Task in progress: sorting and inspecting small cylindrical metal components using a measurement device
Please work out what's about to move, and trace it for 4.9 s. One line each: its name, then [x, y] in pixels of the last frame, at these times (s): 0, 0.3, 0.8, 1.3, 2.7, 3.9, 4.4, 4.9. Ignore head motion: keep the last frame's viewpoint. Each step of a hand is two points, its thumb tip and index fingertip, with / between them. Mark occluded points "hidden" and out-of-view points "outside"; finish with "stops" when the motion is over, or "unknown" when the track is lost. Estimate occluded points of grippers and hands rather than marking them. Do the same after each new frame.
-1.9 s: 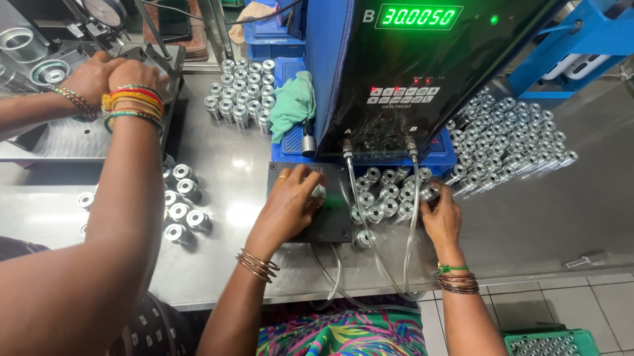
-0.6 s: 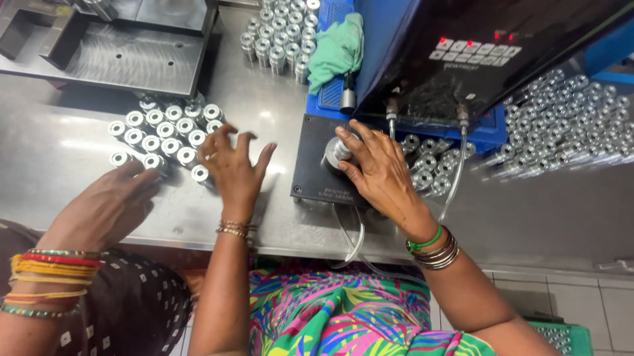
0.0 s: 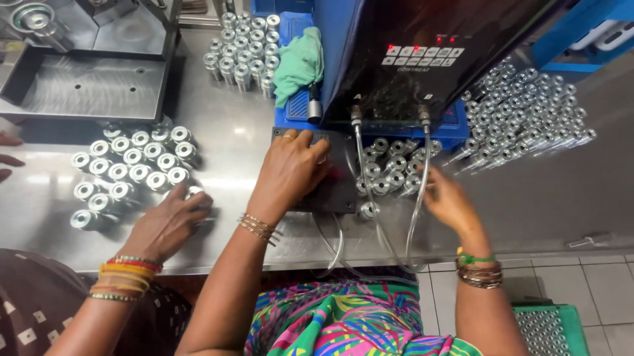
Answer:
small steel cylinder: [319, 158] [325, 158] [320, 158] [227, 160] [192, 190] [192, 190] hidden hidden
small steel cylinder: hidden [415, 184] [456, 164] [312, 164] [322, 157] [204, 188] hidden hidden
small steel cylinder: hidden hidden hidden hidden [425, 180] [304, 169] [319, 157] [322, 160]
left hand: [328, 161]/[321, 151] [321, 178]/[326, 169] [331, 169]/[322, 145] [254, 156]/[231, 159] [337, 163]/[317, 149] [277, 133]/[262, 133] [328, 162]/[326, 150] [337, 159]/[316, 146]
right hand: [424, 191]/[425, 165] [405, 199]/[416, 166] [444, 168]/[460, 149] [307, 174]/[310, 141] [415, 182]/[427, 166] [307, 188]/[303, 150] [408, 190]/[410, 164] [422, 181]/[438, 161]

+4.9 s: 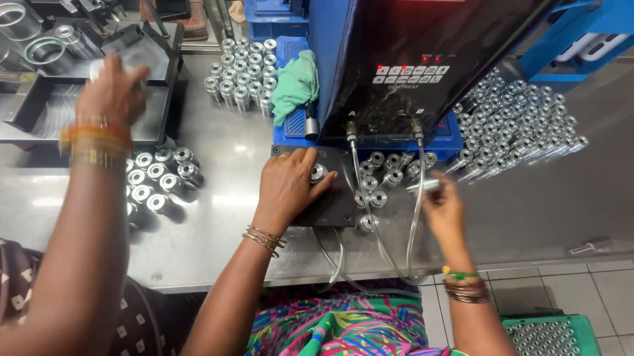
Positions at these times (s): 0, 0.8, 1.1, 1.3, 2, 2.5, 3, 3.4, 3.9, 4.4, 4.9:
small steel cylinder: [317, 174] [191, 206] [191, 206] [191, 206] [191, 206] [191, 206] hidden hidden hidden hidden hidden
small steel cylinder: [425, 186] [302, 181] [302, 181] [303, 182] [315, 173] [312, 173] [317, 174] [253, 146] [198, 188] stops
small steel cylinder: hidden hidden hidden hidden [389, 179] [417, 183] [398, 157] [318, 177] [307, 176] [312, 171] [317, 176]
left hand: [333, 174]/[312, 162] [227, 203]/[211, 203] [234, 174]/[220, 171] [256, 165]/[243, 163] [323, 182]/[319, 165] [330, 178]/[317, 168] [334, 181]/[317, 165] [278, 141]/[257, 142] [228, 186]/[213, 180] [327, 165]/[303, 158] [322, 193]/[325, 182]
right hand: [418, 192]/[432, 172] [305, 190]/[301, 159] [305, 194]/[296, 166] [304, 197]/[298, 167] [395, 188]/[399, 168] [408, 188]/[419, 170] [397, 164]/[406, 136] [315, 190]/[314, 156] [305, 195]/[295, 162] [370, 170]/[375, 152] [402, 185]/[418, 162]

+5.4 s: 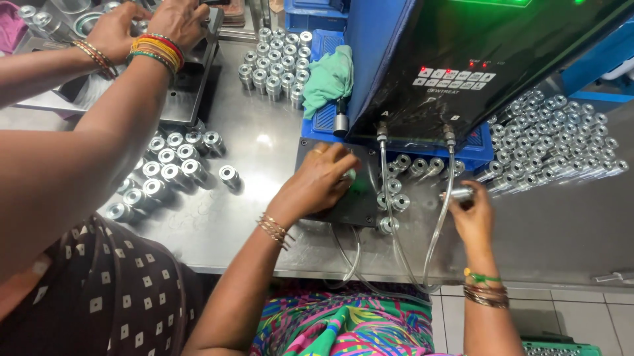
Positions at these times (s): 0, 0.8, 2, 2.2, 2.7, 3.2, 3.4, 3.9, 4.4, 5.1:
small steel cylinder: [348, 176] [267, 174] hidden hidden hidden hidden hidden hidden hidden hidden
small steel cylinder: [458, 194] [344, 169] [352, 166] [346, 169] [347, 172] [315, 135] [255, 165] [214, 182] stops
small steel cylinder: [457, 167] [457, 167] [456, 167] [454, 171] [483, 172] [356, 173] [347, 170] [340, 176] [346, 171] [349, 178]
small steel cylinder: [434, 167] [434, 167] [434, 167] [434, 167] [434, 167] [434, 167] [434, 167] [434, 167] [434, 167] [472, 184]
left hand: [350, 182]/[350, 164] [286, 171]/[268, 173] [348, 189]/[351, 177] [355, 181]/[350, 166] [360, 177]/[341, 160] [334, 130]/[310, 131] [274, 159]/[255, 165] [280, 150]/[263, 144] [353, 174]/[344, 161] [355, 188]/[352, 167]
right hand: [442, 197]/[459, 182] [333, 180]/[338, 149] [439, 179]/[463, 155] [440, 175]/[459, 159] [475, 177]/[496, 156] [353, 182]/[360, 149] [338, 183]/[344, 150] [339, 191]/[336, 156] [471, 167]/[474, 159] [453, 185]/[478, 172]

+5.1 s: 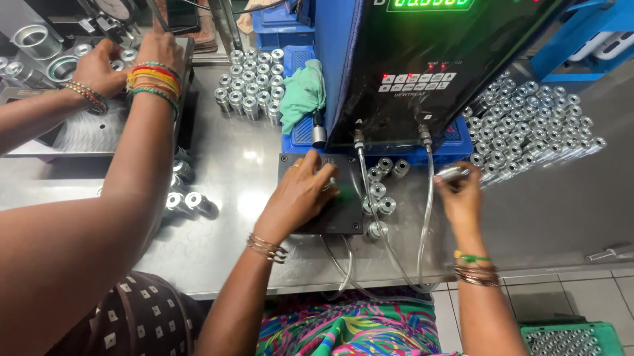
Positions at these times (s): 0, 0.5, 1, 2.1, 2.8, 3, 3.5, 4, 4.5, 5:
small steel cylinder: [328, 183] [321, 170] [222, 206] hidden hidden hidden hidden hidden hidden hidden
small steel cylinder: [452, 175] [394, 168] [315, 177] [323, 176] [325, 180] [321, 179] [203, 210] [187, 210] stops
small steel cylinder: [400, 168] [400, 168] [400, 168] [399, 168] [477, 168] [415, 164] [318, 184] stops
small steel cylinder: [386, 206] [386, 206] [386, 206] [386, 206] [386, 206] [386, 206] [386, 206] [386, 206] [384, 206] [463, 169]
left hand: [337, 192]/[331, 172] [343, 171]/[317, 165] [246, 203]/[230, 204] [328, 198]/[328, 183] [339, 188]/[327, 172] [339, 179]/[317, 174] [236, 199]/[218, 199] [330, 180]/[305, 176] [328, 202]/[327, 189] [338, 183]/[316, 176]
right hand: [435, 178]/[457, 163] [386, 177]/[395, 147] [313, 193]/[308, 162] [398, 189]/[403, 164] [464, 171]/[482, 153] [406, 172]/[414, 147] [312, 197]/[308, 171] [392, 164]/[396, 154] [376, 216]/[385, 193] [455, 168]/[459, 151]

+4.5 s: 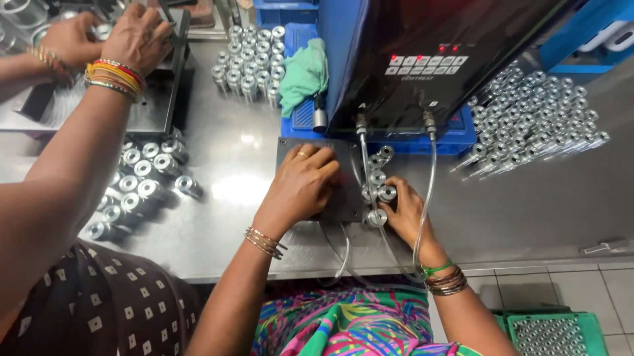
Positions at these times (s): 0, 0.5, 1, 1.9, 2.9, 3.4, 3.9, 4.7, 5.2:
small steel cylinder: [325, 165] [325, 171] [220, 187] hidden hidden hidden hidden hidden hidden
small steel cylinder: [387, 194] [473, 159] [315, 169] [325, 164] [238, 154] [187, 182] stops
small steel cylinder: [376, 178] [376, 178] [377, 179] [378, 180] [322, 167] [312, 174] [321, 174] [321, 169] [327, 168]
left hand: [331, 188]/[330, 174] [342, 168]/[320, 160] [237, 180]/[225, 180] [333, 181]/[331, 168] [264, 149]/[245, 153] [240, 164]/[227, 159] [290, 152]/[278, 145] [338, 167]/[312, 157] [325, 188]/[332, 178]
right hand: [379, 204]/[389, 180] [465, 157]/[470, 140] [312, 174]/[318, 146] [390, 195]/[387, 170] [312, 179]/[313, 150] [304, 189]/[297, 164] [311, 182]/[311, 160] [420, 135]/[420, 128] [387, 170]/[381, 145]

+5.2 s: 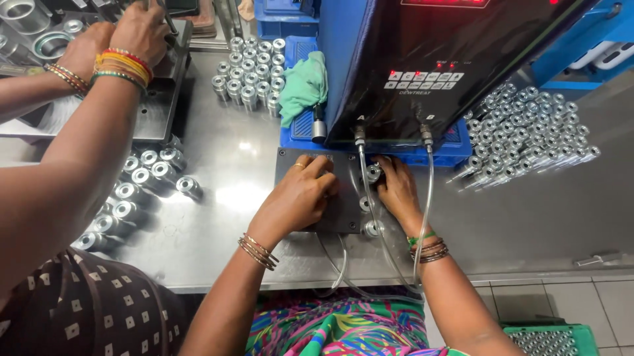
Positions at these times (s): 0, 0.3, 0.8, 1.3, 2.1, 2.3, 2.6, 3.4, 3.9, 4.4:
small steel cylinder: [325, 178] [326, 175] [248, 177] [196, 201] stops
small steel cylinder: [382, 163] [457, 180] [328, 179] [309, 185] [328, 174] [324, 176] [325, 176] [226, 197] [213, 191] [213, 191]
small steel cylinder: [372, 173] [372, 173] [372, 173] [372, 173] [372, 173] [369, 176] [417, 179] [315, 184] [323, 176] [329, 179]
left hand: [323, 198]/[330, 189] [341, 178]/[323, 166] [266, 169]/[249, 173] [253, 169]/[242, 169] [330, 195]/[331, 184] [331, 198]/[335, 190] [342, 176]/[321, 168] [246, 189]/[232, 191] [339, 166]/[314, 165] [335, 202]/[345, 193]
right hand: [384, 180]/[378, 156] [449, 181]/[458, 168] [320, 191]/[322, 161] [309, 201]/[299, 169] [381, 195]/[381, 167] [368, 187]/[364, 162] [409, 186]/[418, 166] [311, 195]/[307, 163] [401, 166]/[404, 153] [365, 235]/[371, 210]

